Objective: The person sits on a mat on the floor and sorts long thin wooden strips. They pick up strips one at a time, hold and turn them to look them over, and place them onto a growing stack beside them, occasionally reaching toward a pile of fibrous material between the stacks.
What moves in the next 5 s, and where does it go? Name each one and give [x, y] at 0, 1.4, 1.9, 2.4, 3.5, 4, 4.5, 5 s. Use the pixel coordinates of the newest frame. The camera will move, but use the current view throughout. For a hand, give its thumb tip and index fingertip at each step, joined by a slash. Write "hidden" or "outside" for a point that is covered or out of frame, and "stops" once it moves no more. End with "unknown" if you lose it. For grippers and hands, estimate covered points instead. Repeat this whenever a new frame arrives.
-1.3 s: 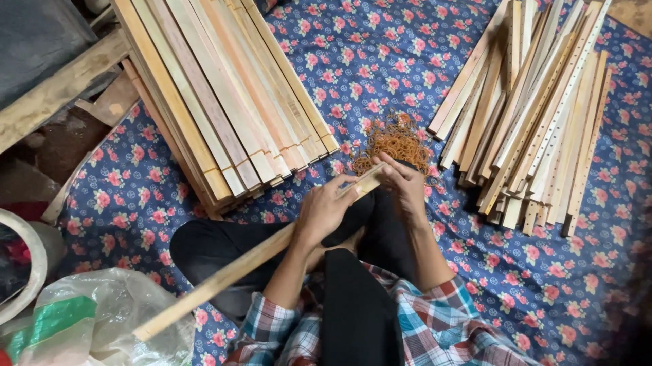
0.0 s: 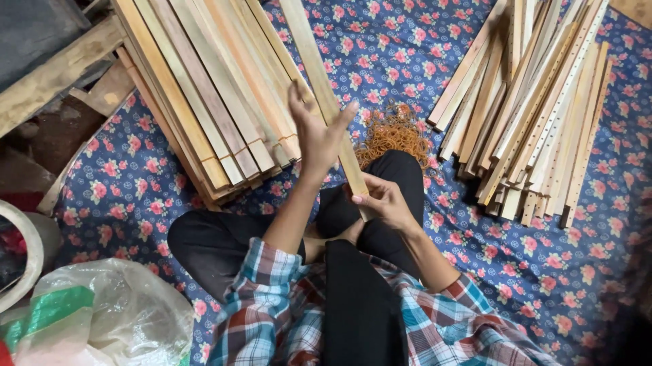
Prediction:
pair of long pale wooden strips: [317, 77] [374, 80] [325, 189] [314, 203] [314, 204] [310, 209] [305, 218] [302, 236]
orange rubber band: hidden hidden hidden hidden [382, 154] [384, 149] [385, 143] [366, 165]
left hand: [355, 101]/[297, 85] [338, 158]/[323, 141] [293, 224]/[285, 209] [375, 153]/[366, 157] [378, 143]/[376, 153] [378, 147]/[376, 148] [374, 151]/[372, 161] [343, 160]/[350, 173]
right hand: [351, 200]/[347, 179] [392, 137]/[389, 117] [420, 103]/[422, 86] [394, 129]/[398, 115] [387, 158]/[386, 159] [441, 132]/[429, 122] [396, 143]/[395, 119] [406, 176]/[408, 150]

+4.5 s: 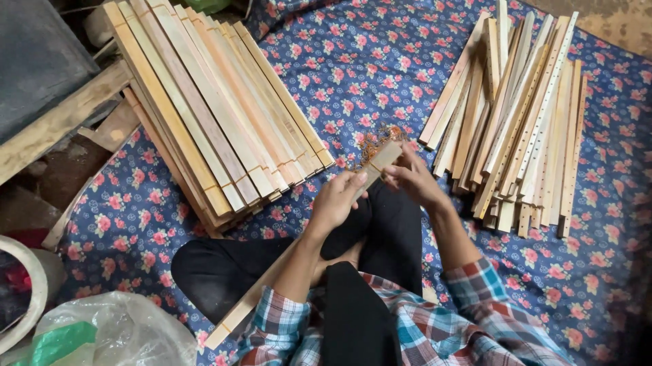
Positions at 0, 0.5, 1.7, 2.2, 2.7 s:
pair of long pale wooden strips: [304, 244] [300, 262] [213, 146] [319, 118] [332, 127]
orange rubber band: [375, 167] [358, 189] [353, 230] [355, 216] [356, 222]
left hand: [364, 175]/[364, 185] [334, 186]/[343, 197] [355, 201]/[358, 165] [361, 199]/[348, 184] [362, 207]/[353, 191]
right hand: [384, 167]/[382, 144] [397, 197]/[397, 172] [352, 241]/[343, 233] [352, 225]/[348, 220] [359, 226]/[350, 223]

